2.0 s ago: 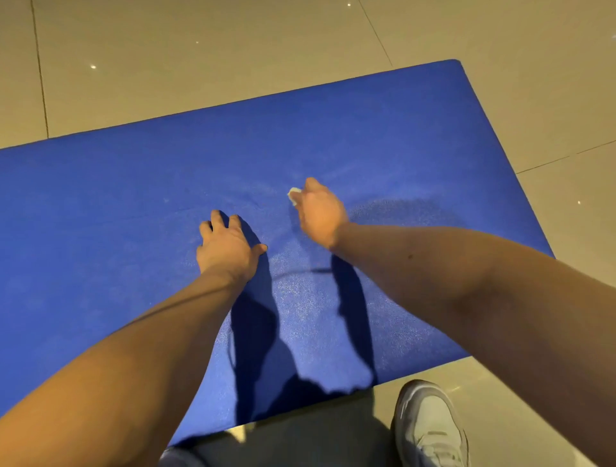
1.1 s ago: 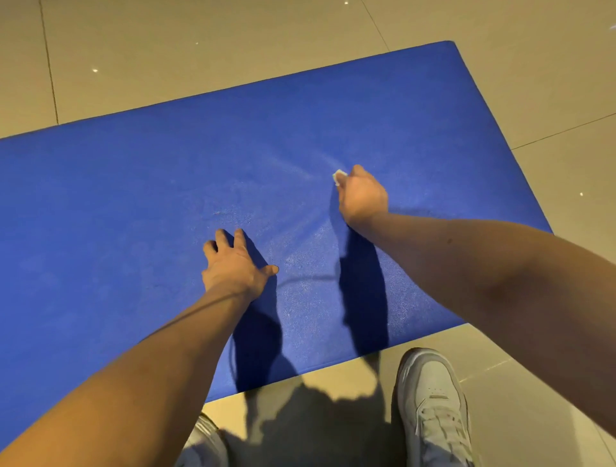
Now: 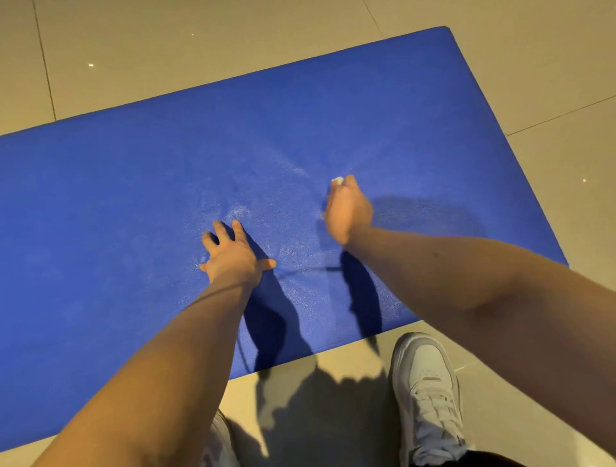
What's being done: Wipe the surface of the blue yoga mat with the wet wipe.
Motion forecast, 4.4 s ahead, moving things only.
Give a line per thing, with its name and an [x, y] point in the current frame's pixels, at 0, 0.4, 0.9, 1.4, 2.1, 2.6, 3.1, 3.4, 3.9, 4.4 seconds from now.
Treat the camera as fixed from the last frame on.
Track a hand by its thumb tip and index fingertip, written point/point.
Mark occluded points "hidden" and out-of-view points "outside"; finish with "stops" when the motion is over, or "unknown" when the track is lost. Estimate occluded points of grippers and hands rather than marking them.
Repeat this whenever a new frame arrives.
white wet wipe: [337, 181] [287, 218] [300, 217] [339, 210] [312, 243] [294, 262] [359, 243] [301, 277] [400, 259] [282, 310]
left hand: [273, 263]/[233, 221] [273, 263]/[233, 221] [275, 273]/[237, 235] [283, 296]/[241, 244] [284, 297]/[242, 244] [284, 295]/[241, 244] [284, 326]/[244, 268] stops
right hand: [333, 206]/[327, 202] [303, 230]/[303, 229] [307, 242]/[301, 229] [361, 233]/[348, 217] [335, 260]/[320, 249] [309, 290]/[300, 274] [375, 265]/[363, 240] [317, 305]/[309, 288] [408, 281]/[407, 263] [302, 334]/[292, 313]

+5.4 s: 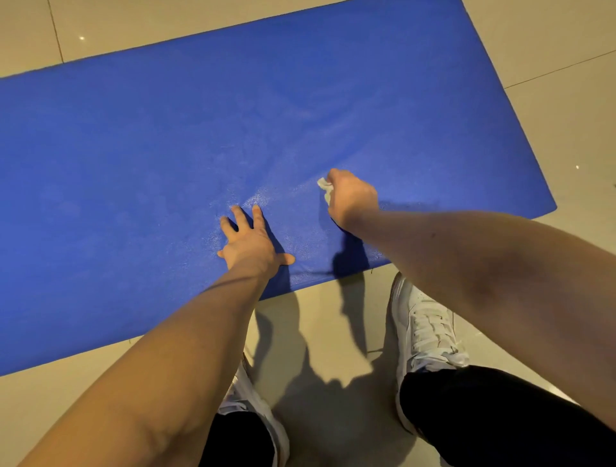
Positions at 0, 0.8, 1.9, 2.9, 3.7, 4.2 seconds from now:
white wet wipe: [325, 188] [346, 226] [316, 271] [292, 286] [251, 248] [190, 243]
left hand: [293, 260]/[254, 206] [283, 281]/[248, 232] [281, 283]/[247, 232] [238, 292]/[218, 245] [257, 260]/[247, 250] [182, 237]/[178, 257]
right hand: [336, 198]/[330, 189] [358, 231]/[353, 225] [329, 269]/[317, 274] [297, 280]/[292, 282] [265, 246]/[262, 254] [209, 239]/[202, 240]

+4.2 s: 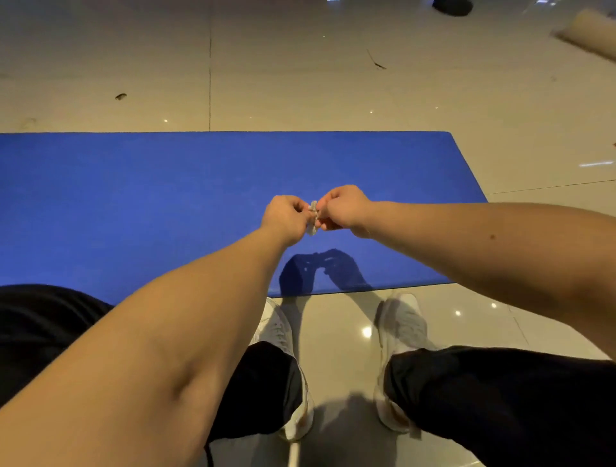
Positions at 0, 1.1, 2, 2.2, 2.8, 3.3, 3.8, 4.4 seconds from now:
white wet wipe: [314, 216] [333, 271] [314, 271] [282, 282] [314, 274] [333, 257] [284, 269] [305, 249]
left hand: [308, 213]/[307, 221] [280, 284]/[263, 262] [271, 285]/[262, 256] stops
right hand: [325, 215]/[321, 215] [336, 274]/[339, 279] [322, 279]/[318, 282] [295, 283]/[291, 285] [323, 274]/[315, 277] [338, 256]/[336, 259] [291, 266]/[287, 269] [308, 259]/[304, 257]

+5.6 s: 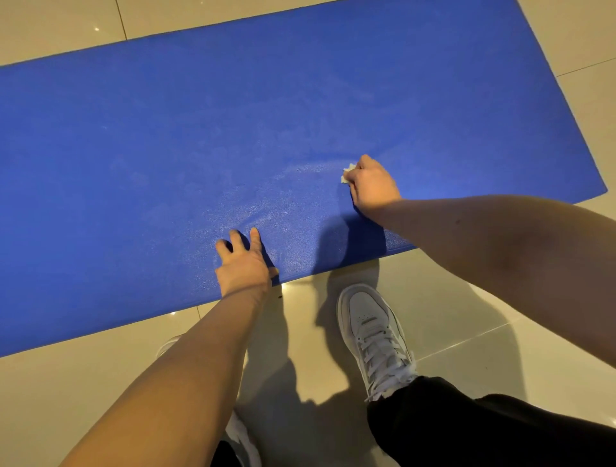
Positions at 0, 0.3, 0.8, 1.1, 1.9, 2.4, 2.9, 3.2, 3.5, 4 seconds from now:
white wet wipe: [347, 173] [294, 189] [339, 168] [281, 196] [299, 177] [297, 168] [323, 150] [277, 170] [324, 139] [282, 157]
left hand: [274, 265]/[251, 226] [275, 265]/[252, 226] [274, 265]/[251, 225] [274, 265]/[251, 225] [271, 226]/[251, 192] [273, 231]/[254, 185] [273, 232]/[255, 190] [273, 231]/[254, 188] [273, 231]/[254, 187] [266, 197]/[242, 175]
right hand: [350, 184]/[347, 183] [302, 204]/[299, 204] [339, 181]/[335, 182] [287, 206]/[286, 209] [300, 184]/[306, 186] [300, 180]/[298, 183] [330, 160]/[330, 167] [288, 184]/[289, 190] [332, 148]/[333, 152] [301, 166]/[301, 170]

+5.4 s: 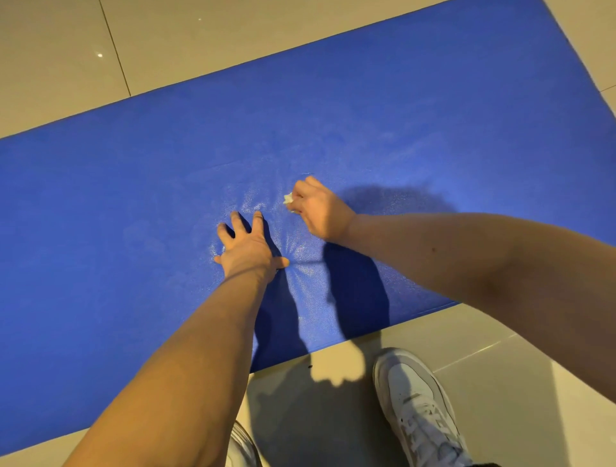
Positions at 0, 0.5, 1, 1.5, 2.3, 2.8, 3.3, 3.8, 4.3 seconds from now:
white wet wipe: [289, 200] [300, 166] [337, 142] [274, 190] [275, 165] [293, 133] [305, 111] [254, 148] [257, 125]
left hand: [286, 263]/[256, 212] [287, 262]/[255, 211] [287, 247]/[256, 218] [274, 219]/[242, 162] [272, 219]/[242, 161] [274, 218]/[242, 161] [275, 215]/[242, 162] [256, 181]/[212, 146] [257, 184]/[215, 146]
right hand: [303, 202]/[306, 208] [311, 177]/[306, 179] [345, 153]/[339, 153] [280, 192]/[277, 196] [287, 171]/[288, 177] [300, 142]/[294, 142] [322, 114]/[316, 119] [270, 153]/[271, 161] [266, 131]/[263, 134]

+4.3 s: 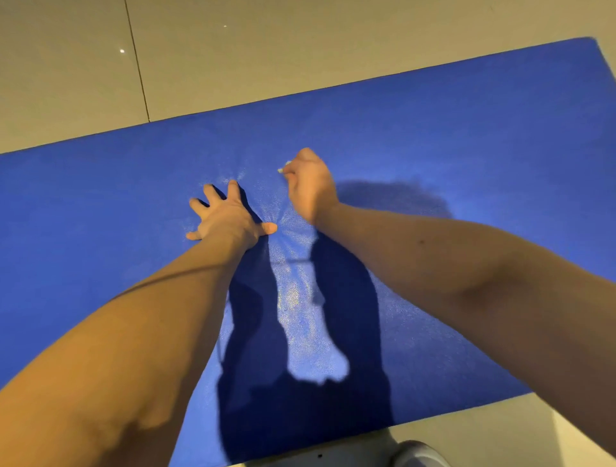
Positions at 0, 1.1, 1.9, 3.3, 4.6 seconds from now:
white wet wipe: [284, 168] [330, 116] [284, 129] [313, 93] [290, 132]
left hand: [277, 232]/[235, 185] [277, 229]/[234, 184] [276, 227]/[233, 185] [279, 227]/[234, 186] [220, 240]/[177, 199]
right hand: [293, 176]/[290, 177] [337, 122]/[333, 122] [294, 136]/[285, 137] [330, 103]/[323, 97] [304, 135]/[298, 135]

